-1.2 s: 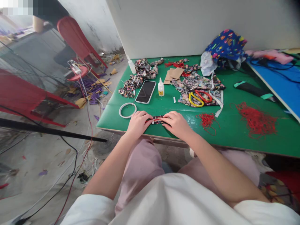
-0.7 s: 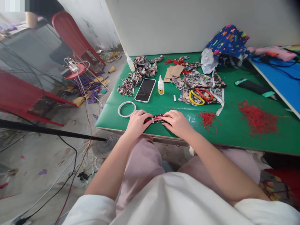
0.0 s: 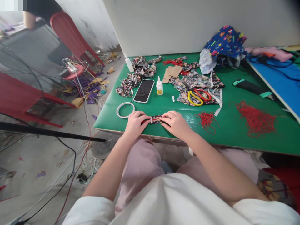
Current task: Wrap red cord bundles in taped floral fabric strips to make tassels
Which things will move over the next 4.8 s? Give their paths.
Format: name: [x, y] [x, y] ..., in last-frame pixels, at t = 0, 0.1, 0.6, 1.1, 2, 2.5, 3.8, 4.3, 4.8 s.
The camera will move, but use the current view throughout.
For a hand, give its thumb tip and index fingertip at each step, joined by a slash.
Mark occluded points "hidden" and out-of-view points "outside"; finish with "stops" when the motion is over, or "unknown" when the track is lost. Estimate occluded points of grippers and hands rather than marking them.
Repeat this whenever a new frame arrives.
left hand: [151, 120]/[151, 118] [150, 119]/[151, 119] [152, 120]/[151, 120] [153, 120]/[152, 120] [141, 122]/[141, 121] [132, 122]/[133, 121] [152, 120]/[152, 118] stops

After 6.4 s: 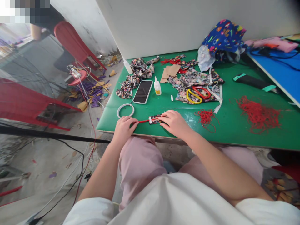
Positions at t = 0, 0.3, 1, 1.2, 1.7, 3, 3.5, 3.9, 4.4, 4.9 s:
left hand: [138, 122]/[139, 122] [135, 123]/[135, 123] [151, 119]/[151, 118] [151, 120]/[151, 118] [151, 121]/[152, 117] [155, 122]/[152, 117] [152, 122]/[149, 112] [142, 120]/[143, 118] [135, 119]/[135, 112] [130, 120]/[130, 112]
right hand: [161, 124]/[158, 119] [161, 124]/[158, 119] [161, 124]/[158, 119] [161, 124]/[158, 119] [162, 123]/[159, 117] [162, 122]/[162, 114] [195, 111]/[194, 104] [198, 121]/[196, 112] [211, 124]/[205, 120] [199, 123]/[203, 110]

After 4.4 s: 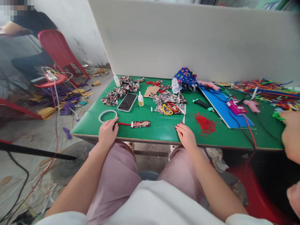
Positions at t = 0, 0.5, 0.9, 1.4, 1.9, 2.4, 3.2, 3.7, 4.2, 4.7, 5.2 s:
scissors with yellow and red handles: [170, 108] [170, 108] [170, 108] [170, 108] [170, 108] [170, 108] [175, 107] [187, 112] [185, 110] [190, 125] [179, 110]
floral fabric sheet with white edge: [169, 100] [169, 100] [169, 100] [169, 100] [169, 100] [169, 100] [169, 100] [168, 105] [168, 105] [171, 108] [169, 108]
left hand: [118, 124]/[119, 118] [113, 125]/[114, 117] [114, 125]/[115, 118] [148, 135]/[150, 127] [148, 134]/[148, 122] [137, 126]/[136, 116] [122, 124]/[123, 117] [126, 125]/[127, 119] [125, 125]/[126, 120] [133, 126]/[133, 117] [135, 124]/[136, 116]
right hand: [177, 129]/[174, 127] [170, 129]/[173, 120] [175, 126]/[175, 122] [177, 133]/[176, 125] [189, 130]/[191, 121] [188, 114]/[188, 110] [175, 108]/[175, 105] [184, 113]/[182, 111] [180, 111]/[183, 109] [185, 130]/[187, 129] [177, 112]/[178, 109]

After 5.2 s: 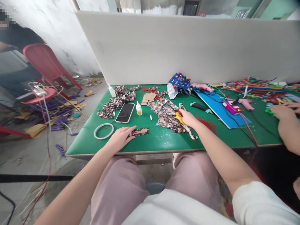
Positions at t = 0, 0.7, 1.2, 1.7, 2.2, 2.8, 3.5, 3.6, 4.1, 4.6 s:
floral fabric strip with red cord bundle: [138, 132] [139, 130] [151, 122] [163, 123] [163, 125] [164, 125] [164, 125] [164, 125] [164, 124] [160, 124]
scissors with yellow and red handles: [179, 116] [160, 126] [174, 127] [182, 127] [176, 127] [177, 127] [177, 127] [177, 127] [179, 127] [181, 132]
left hand: [136, 136]/[136, 126] [135, 134]/[137, 122] [148, 125]/[150, 113] [159, 125]/[164, 116] [158, 125]/[163, 117] [159, 126]/[164, 116] [159, 126]/[164, 117] [160, 126]/[164, 117] [158, 122]/[162, 119] [171, 135]/[171, 131]
right hand: [177, 117]/[177, 115] [165, 129]/[161, 128] [176, 132]/[171, 127] [179, 128]/[177, 125] [179, 130]/[179, 130] [179, 132]/[177, 129] [179, 132]/[177, 129] [180, 132]/[178, 129] [181, 132]/[180, 130] [186, 137]/[183, 134]

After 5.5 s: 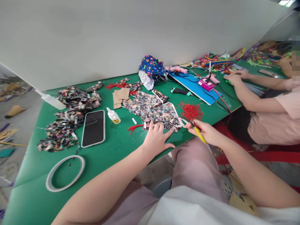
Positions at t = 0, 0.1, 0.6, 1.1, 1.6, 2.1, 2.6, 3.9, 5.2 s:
scissors with yellow and red handles: [194, 128] [187, 122] [193, 136] [194, 150] [181, 150] [175, 145] stops
left hand: [175, 146]/[174, 127] [175, 147]/[173, 127] [174, 142]/[168, 125] [170, 138]/[167, 136] [164, 133]/[163, 131] [166, 133]/[164, 131] [167, 134]/[166, 129] stops
right hand: [188, 130]/[188, 129] [183, 124]/[182, 122] [197, 138]/[194, 139] [197, 152]/[188, 154] [181, 144]/[175, 158] [175, 140]/[170, 152] [172, 138]/[170, 151] [170, 140]/[172, 150] [172, 141]/[170, 153]

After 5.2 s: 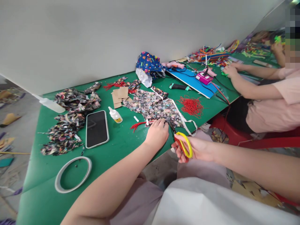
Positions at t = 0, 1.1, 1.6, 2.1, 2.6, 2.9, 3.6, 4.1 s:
right hand: [175, 135]/[175, 147] [176, 135]/[174, 143] [177, 134]/[178, 144] [179, 132]/[178, 143] [178, 131]/[177, 145] [176, 131]/[175, 143] [175, 133]/[173, 139] [174, 131]/[176, 140]

